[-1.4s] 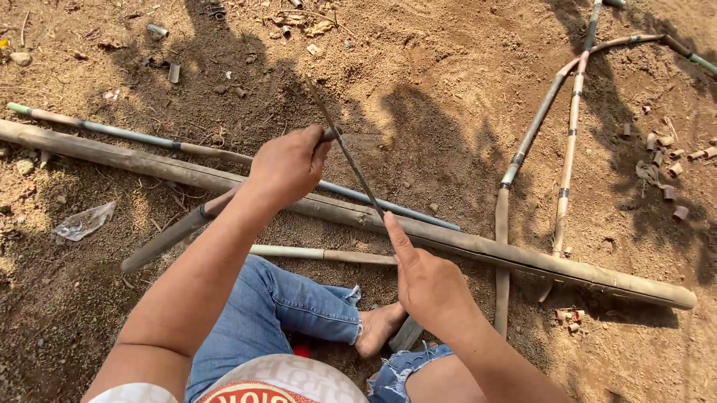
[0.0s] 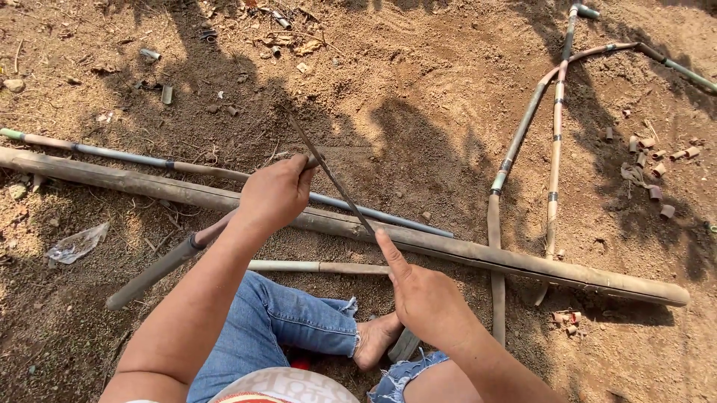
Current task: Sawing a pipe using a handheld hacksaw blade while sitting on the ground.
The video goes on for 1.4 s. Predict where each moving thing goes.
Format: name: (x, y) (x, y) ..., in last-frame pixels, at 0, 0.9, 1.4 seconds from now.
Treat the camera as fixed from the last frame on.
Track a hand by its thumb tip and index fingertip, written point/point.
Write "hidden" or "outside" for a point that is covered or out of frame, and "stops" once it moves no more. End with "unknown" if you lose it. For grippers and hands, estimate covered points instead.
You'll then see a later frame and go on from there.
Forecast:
short grey and pinkish jointed pipe: (211, 233) (225, 240) (311, 163)
left hand: (311, 168)/(303, 175) (325, 185)/(318, 187) (312, 171)/(304, 179)

